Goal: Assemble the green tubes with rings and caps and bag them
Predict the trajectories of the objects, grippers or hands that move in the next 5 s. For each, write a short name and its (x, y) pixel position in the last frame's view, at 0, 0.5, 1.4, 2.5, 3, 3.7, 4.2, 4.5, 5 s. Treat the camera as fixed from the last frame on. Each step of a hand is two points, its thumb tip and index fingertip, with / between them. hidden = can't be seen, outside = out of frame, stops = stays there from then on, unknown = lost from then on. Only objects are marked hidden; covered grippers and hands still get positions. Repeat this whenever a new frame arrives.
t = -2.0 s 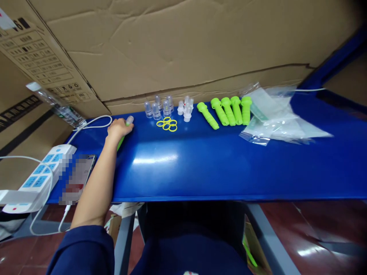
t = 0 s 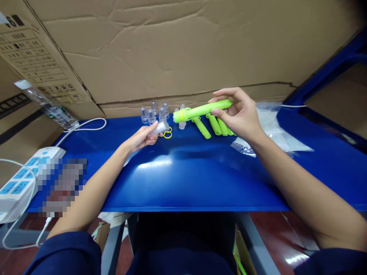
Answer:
green plastic tube: (202, 110) (209, 107) (209, 107) (190, 125) (188, 124) (186, 131) (191, 129) (197, 124) (195, 121)
clear plastic cap: (161, 128) (171, 114) (171, 106) hidden hidden hidden hidden hidden hidden
yellow ring: (183, 115) (191, 109) (191, 109) (174, 127) (172, 124) (175, 135) (180, 135) (185, 132) (183, 128)
left hand: (160, 120)/(161, 135) (175, 119)/(171, 115) (175, 110)/(168, 109) (181, 130)/(178, 130) (176, 131)/(172, 119) (174, 136)/(170, 133) (172, 132)/(176, 138) (174, 130)/(173, 138) (174, 127)/(173, 134)
right hand: (206, 109)/(210, 98) (217, 106)/(221, 97) (218, 104)/(223, 97) (200, 119)/(201, 116) (195, 122)/(200, 118) (196, 126)/(197, 122) (204, 122)/(203, 117) (211, 116)/(213, 107) (208, 114)/(209, 107)

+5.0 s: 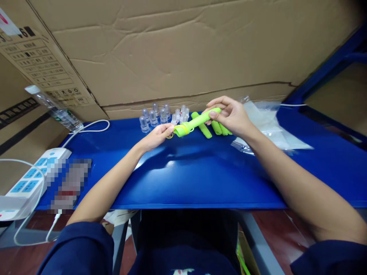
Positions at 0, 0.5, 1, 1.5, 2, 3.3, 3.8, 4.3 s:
green plastic tube: (197, 121) (193, 127) (199, 122) (197, 120) (218, 109) (208, 115) stops
yellow ring: (185, 128) (184, 134) (188, 130) (185, 126) (161, 125) hidden hidden hidden
left hand: (176, 127)/(176, 134) (178, 133)/(174, 138) (184, 131)/(177, 136) (181, 126)/(174, 132) (163, 124)/(159, 125) (173, 134)/(173, 125) (154, 111)/(150, 104) (167, 128)/(164, 126)
right hand: (208, 114)/(210, 107) (203, 119)/(204, 113) (209, 115)/(213, 105) (206, 114)/(212, 104) (221, 106)/(223, 106) (203, 119)/(205, 112) (184, 123)/(182, 109) (202, 120)/(202, 112)

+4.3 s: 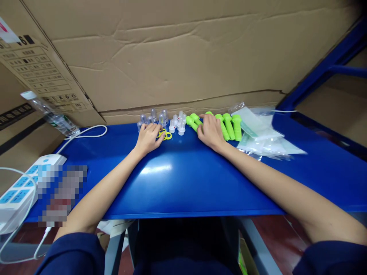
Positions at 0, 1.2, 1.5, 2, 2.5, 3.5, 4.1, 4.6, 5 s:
green plastic tube: (194, 126) (197, 127) (195, 128) (200, 117) (184, 133) (186, 150) (190, 155) stops
yellow ring: hidden hidden hidden (164, 126) (161, 129) (171, 127) (177, 131) stops
left hand: (165, 133)/(162, 132) (166, 136)/(163, 138) (166, 135)/(164, 136) (165, 129)/(162, 131) (163, 124)/(165, 126) (174, 129)/(172, 126) (177, 135)/(174, 131) stops
right hand: (199, 126)/(198, 118) (193, 130)/(195, 124) (195, 130)/(196, 123) (195, 120)/(201, 105) (182, 132)/(179, 125) (173, 140)/(178, 140) (176, 145)/(174, 126) stops

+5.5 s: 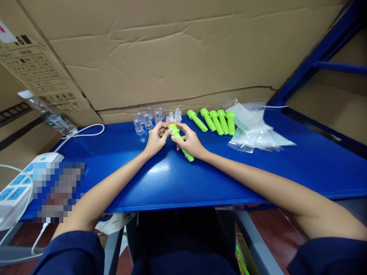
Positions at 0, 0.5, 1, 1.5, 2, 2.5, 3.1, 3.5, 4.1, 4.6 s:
green plastic tube: (181, 143) (181, 143) (181, 144) (181, 143) (181, 144) (181, 144) (176, 141) (171, 142) (172, 143) (174, 144)
left hand: (174, 130)/(171, 129) (175, 130)/(171, 129) (175, 130)/(172, 130) (175, 130)/(173, 129) (174, 130)/(172, 127) (173, 129)/(172, 127) (171, 127)/(168, 124) (170, 126)/(169, 122) (172, 127)/(170, 125) (174, 129)/(168, 127)
right hand: (171, 138)/(172, 124) (172, 137)/(173, 124) (171, 137)/(174, 128) (171, 137)/(175, 129) (171, 137)/(177, 131) (171, 137)/(177, 128) (168, 130)/(175, 125) (167, 132)/(172, 125) (168, 134)/(175, 128) (169, 134)/(177, 129)

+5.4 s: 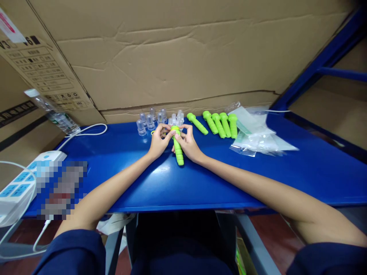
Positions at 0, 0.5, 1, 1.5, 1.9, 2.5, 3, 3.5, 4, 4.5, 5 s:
right hand: (173, 134)/(180, 130) (173, 136)/(180, 132) (173, 135)/(180, 131) (173, 134)/(180, 130) (175, 132)/(181, 129) (171, 137)/(177, 128) (171, 141)/(178, 126) (172, 135)/(180, 128) (170, 138)/(179, 127) stops

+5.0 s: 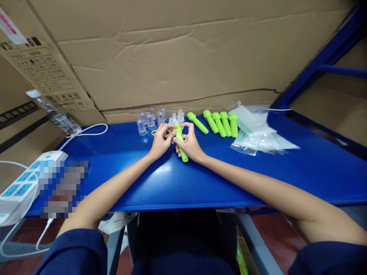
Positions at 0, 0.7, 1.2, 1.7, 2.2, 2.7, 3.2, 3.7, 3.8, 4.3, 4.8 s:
green plastic tube: (181, 143) (181, 140) (182, 141) (182, 140) (181, 140) (181, 141) (180, 139) (181, 141) (181, 142) (204, 107) (206, 115)
yellow ring: (177, 128) (179, 126) (178, 127) (178, 127) (177, 127) (178, 127) (176, 126) (177, 127) (178, 128) (206, 97) (202, 109)
left hand: (175, 132)/(176, 129) (176, 130)/(173, 128) (176, 131)/(174, 129) (175, 129)/(172, 129) (176, 131)/(172, 126) (175, 130)/(172, 128) (175, 129)/(171, 127) (175, 131)/(175, 127) (175, 131)/(175, 128) (172, 128)/(171, 123) (163, 132)/(166, 128)
right hand: (171, 140)/(181, 129) (172, 136)/(181, 129) (172, 138)/(181, 129) (172, 136)/(182, 130) (173, 132)/(181, 127) (170, 138)/(182, 129) (172, 135)/(180, 127) (172, 136)/(177, 127) (172, 136)/(178, 128) (194, 121)/(200, 98) (204, 121)/(201, 114)

